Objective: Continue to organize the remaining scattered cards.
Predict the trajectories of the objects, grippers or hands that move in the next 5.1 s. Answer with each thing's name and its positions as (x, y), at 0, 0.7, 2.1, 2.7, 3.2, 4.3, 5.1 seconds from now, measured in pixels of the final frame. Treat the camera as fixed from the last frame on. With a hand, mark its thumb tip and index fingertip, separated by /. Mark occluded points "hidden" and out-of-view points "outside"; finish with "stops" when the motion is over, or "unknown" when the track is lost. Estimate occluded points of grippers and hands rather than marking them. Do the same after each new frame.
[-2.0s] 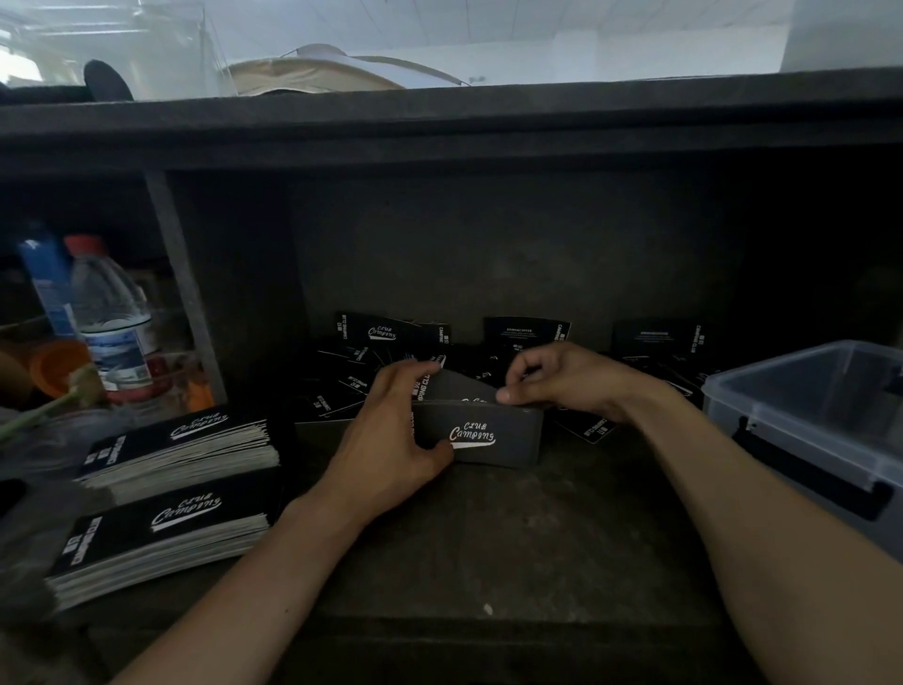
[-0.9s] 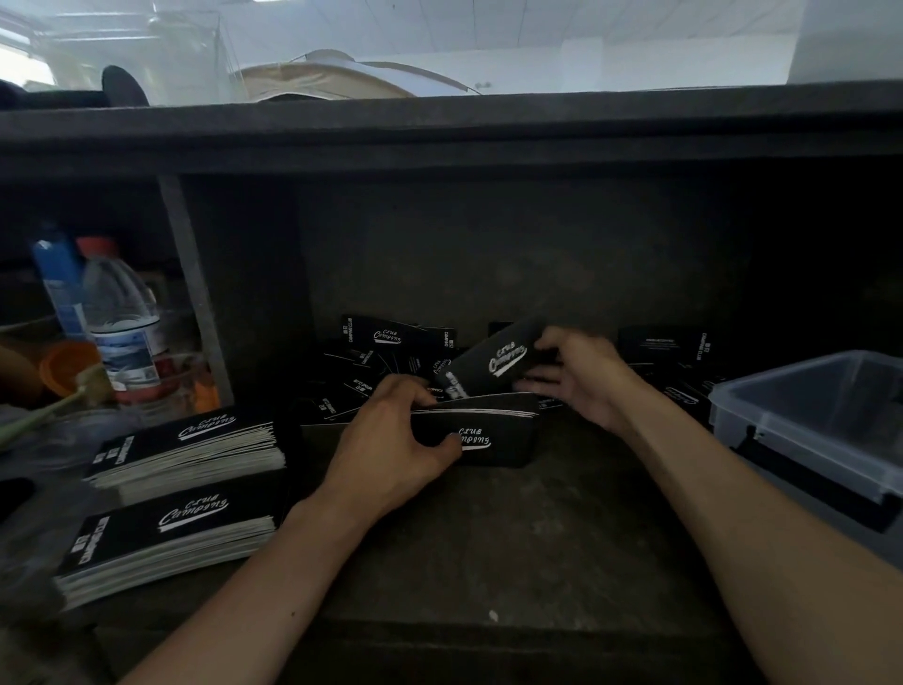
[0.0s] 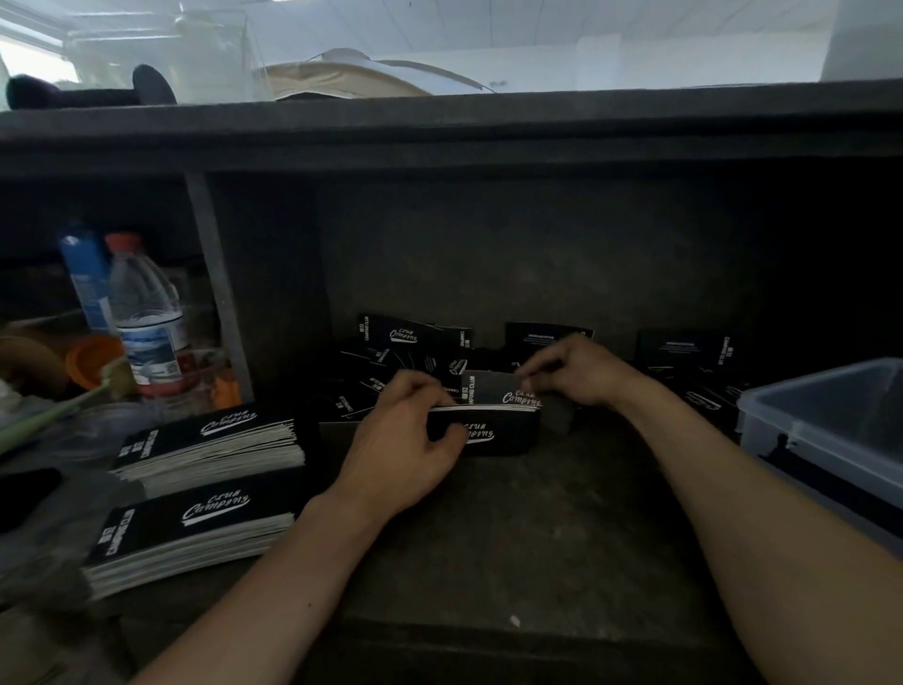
left hand: (459, 423)/(454, 410) (470, 431)/(464, 429) (464, 420)/(474, 402) (463, 424)/(454, 363) (466, 423)/(468, 398) (468, 427)/(462, 422) (461, 430)/(456, 380)
right hand: (520, 391)/(512, 377) (513, 413)/(530, 388) (525, 403)/(528, 368) (517, 376)/(511, 368) (550, 400)/(543, 380) (544, 399)/(575, 375) (495, 361)/(476, 363)

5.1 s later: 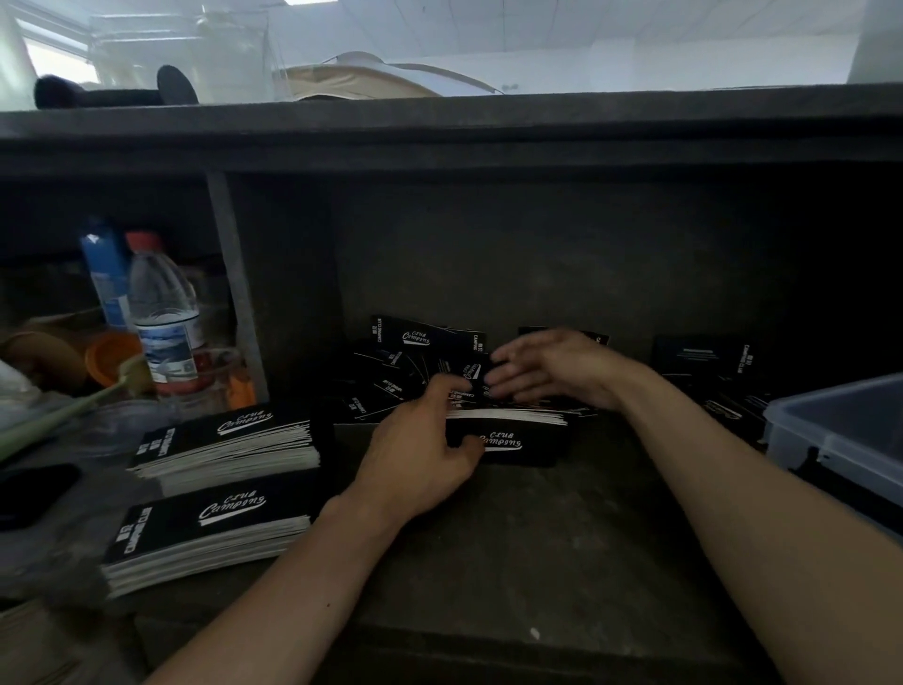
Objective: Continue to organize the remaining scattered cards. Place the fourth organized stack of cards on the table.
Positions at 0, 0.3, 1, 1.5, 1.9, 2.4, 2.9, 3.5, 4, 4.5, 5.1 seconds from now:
stack of black cards: (487, 438) (477, 434) (480, 435) (487, 434) (498, 431) (460, 390) (207, 503) stops
stack of black cards: hidden hidden hidden hidden hidden hidden hidden hidden (488, 394) (469, 416) (485, 438)
left hand: (476, 435)/(472, 384) (457, 417)/(450, 411) (465, 431)/(459, 424) (480, 441)/(483, 394) (469, 436)/(480, 402) (431, 386)/(422, 345) (184, 501)/(133, 461) (453, 441)/(446, 408) (470, 389)/(482, 381) (474, 414)/(477, 387) (487, 431)/(509, 419)
right hand: (511, 365)/(491, 367) (503, 384)/(468, 373) (551, 411)/(558, 386) (531, 381)/(517, 385) (527, 447)/(514, 401) (498, 385)/(488, 353) (266, 459)/(310, 396) (473, 481)/(490, 435) (534, 381)/(529, 365) (548, 406)/(550, 387) (544, 423)/(546, 395)

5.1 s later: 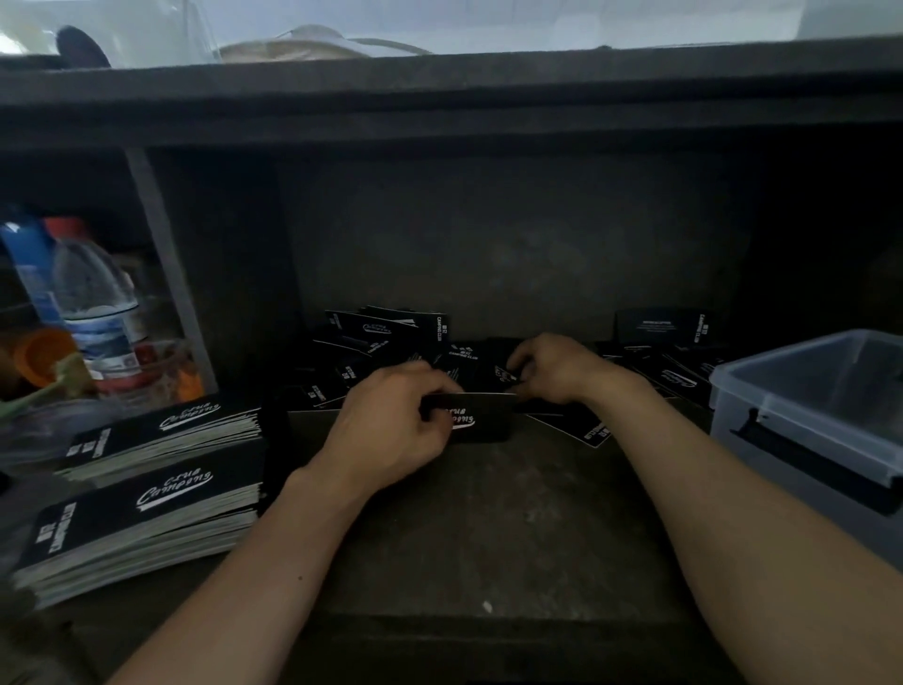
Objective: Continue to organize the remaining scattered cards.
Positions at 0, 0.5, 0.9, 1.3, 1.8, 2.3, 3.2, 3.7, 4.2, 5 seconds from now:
stack of black cards: (442, 418) (447, 416) (451, 404) (449, 402) (447, 394) (423, 387) (434, 390) (428, 392) (419, 392) (428, 396)
left hand: (443, 411)/(466, 398) (449, 413)/(456, 377) (460, 408)/(472, 389) (460, 379)/(464, 388) (433, 406)/(456, 377) (411, 376)/(422, 343) (420, 386)/(434, 351) (408, 382)/(420, 356) (394, 380)/(405, 355) (413, 381)/(419, 370)
right hand: (505, 400)/(507, 372) (505, 344)/(510, 355) (527, 355)/(536, 330) (519, 356)/(525, 353) (516, 345)/(524, 357) (536, 340)/(541, 309) (531, 378)/(519, 361) (543, 318)/(539, 312) (500, 367)/(492, 336) (494, 402)/(500, 383)

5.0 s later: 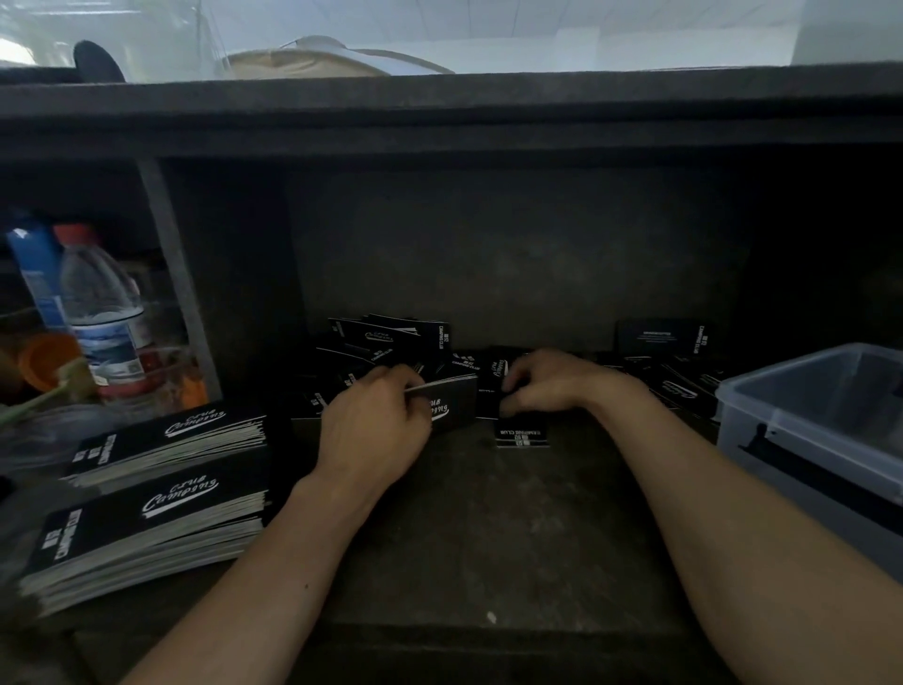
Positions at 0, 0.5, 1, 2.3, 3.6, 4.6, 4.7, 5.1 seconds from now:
stack of black cards: (432, 405) (435, 401) (442, 404) (452, 416) (456, 427) (455, 429) (456, 428) (448, 426)
left hand: (417, 390)/(422, 379) (421, 396)/(428, 372) (451, 373)/(444, 385) (438, 407)/(452, 395) (444, 416)/(444, 410) (449, 424)/(449, 399) (451, 427)/(451, 397) (438, 421)/(438, 403)
right hand: (496, 411)/(502, 393) (539, 454)/(535, 414) (507, 384)/(496, 360) (518, 360)/(504, 342) (525, 418)/(539, 377) (521, 382)/(511, 381) (516, 376)/(512, 377) (521, 398)/(518, 374)

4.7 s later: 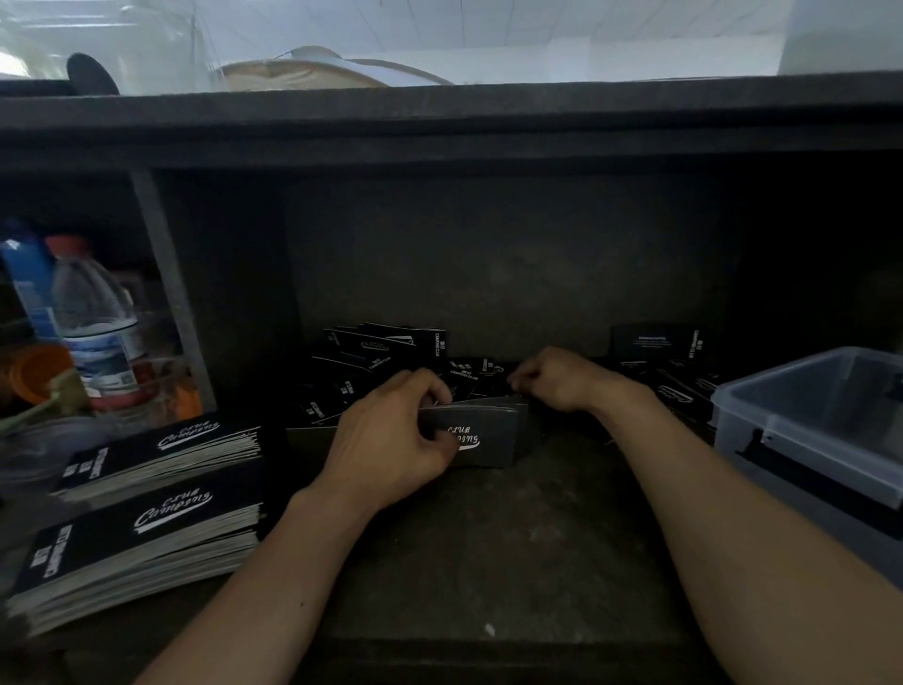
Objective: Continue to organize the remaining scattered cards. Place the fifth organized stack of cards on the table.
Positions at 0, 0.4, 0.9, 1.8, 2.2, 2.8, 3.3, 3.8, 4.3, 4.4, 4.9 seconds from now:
stack of black cards: (453, 436) (446, 434) (449, 433) (473, 424) (180, 385) hidden hidden (168, 430) stops
heap of loose black cards: (480, 379) (480, 379) (480, 379) (480, 379) (480, 379) (471, 395) (486, 393) (491, 395) (488, 401) (491, 401) (483, 413)
left hand: (448, 436)/(447, 405) (435, 430)/(435, 411) (442, 433)/(435, 410) (451, 424)/(455, 388) (130, 375)/(144, 368) (403, 347)/(376, 340) (413, 341)/(362, 320) (434, 347)/(388, 341) (432, 348)/(387, 327) (426, 352)/(381, 331) (453, 362)/(411, 359)
right hand: (513, 383)/(508, 384) (518, 405)/(515, 381) (522, 350)/(511, 324) (503, 414)/(489, 381) (213, 367)/(229, 342) (538, 359)/(592, 347) (551, 349)/(582, 359) (575, 343)/(609, 350) (581, 347)/(612, 352) (576, 346)/(619, 357) (523, 357)/(572, 363)

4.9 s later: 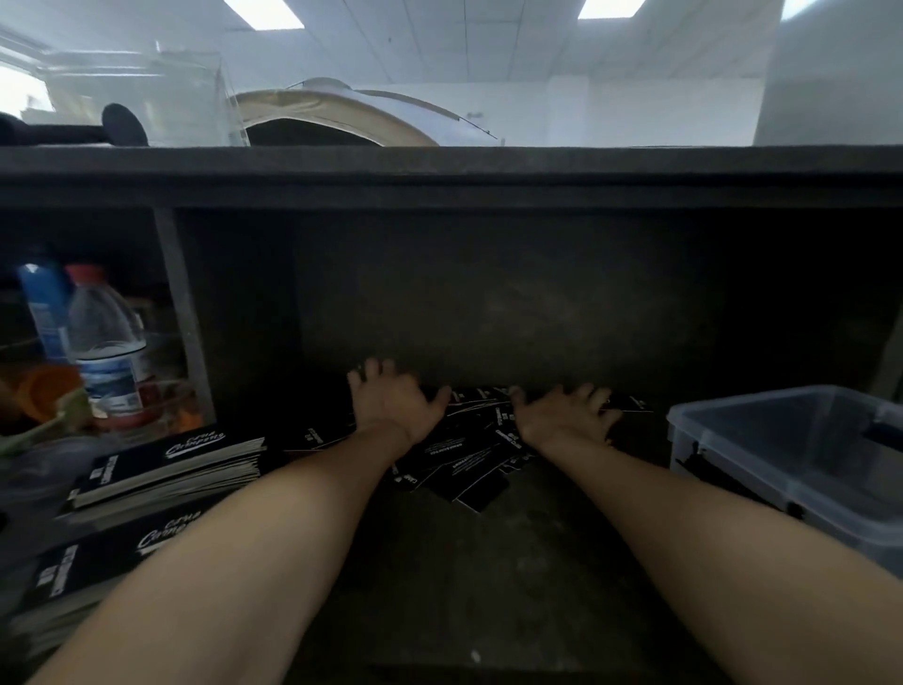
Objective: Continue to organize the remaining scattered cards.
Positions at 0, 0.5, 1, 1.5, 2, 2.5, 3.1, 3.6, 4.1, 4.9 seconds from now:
clear plastic box: (804, 463) (804, 463) (804, 463) (804, 463) (804, 463) (758, 493) (695, 399) (709, 400) stops
heap of loose black cards: (477, 441) (474, 442) (474, 427) (471, 436) (475, 450) (485, 447) (487, 445) (497, 460) (487, 462) (487, 462)
small bunch of black cards: hidden hidden hidden hidden hidden hidden hidden (503, 429) (488, 429) (439, 389)
left hand: (448, 391)/(408, 386) (445, 404)/(393, 398) (446, 411)/(372, 406) (458, 422)/(386, 406) (469, 439)/(390, 408) (478, 453)/(423, 409) (501, 462)/(452, 414) (510, 458)/(495, 430) (482, 438)/(485, 415) (404, 404)/(436, 367)
right hand: (516, 388)/(564, 394) (461, 474)/(511, 396) (515, 387)/(569, 394) (509, 432)/(549, 411) (525, 464)/(534, 420) (652, 502)/(635, 456) (737, 427)/(718, 389) (516, 458)/(505, 418) (528, 422)/(528, 411) (549, 421)/(540, 410)

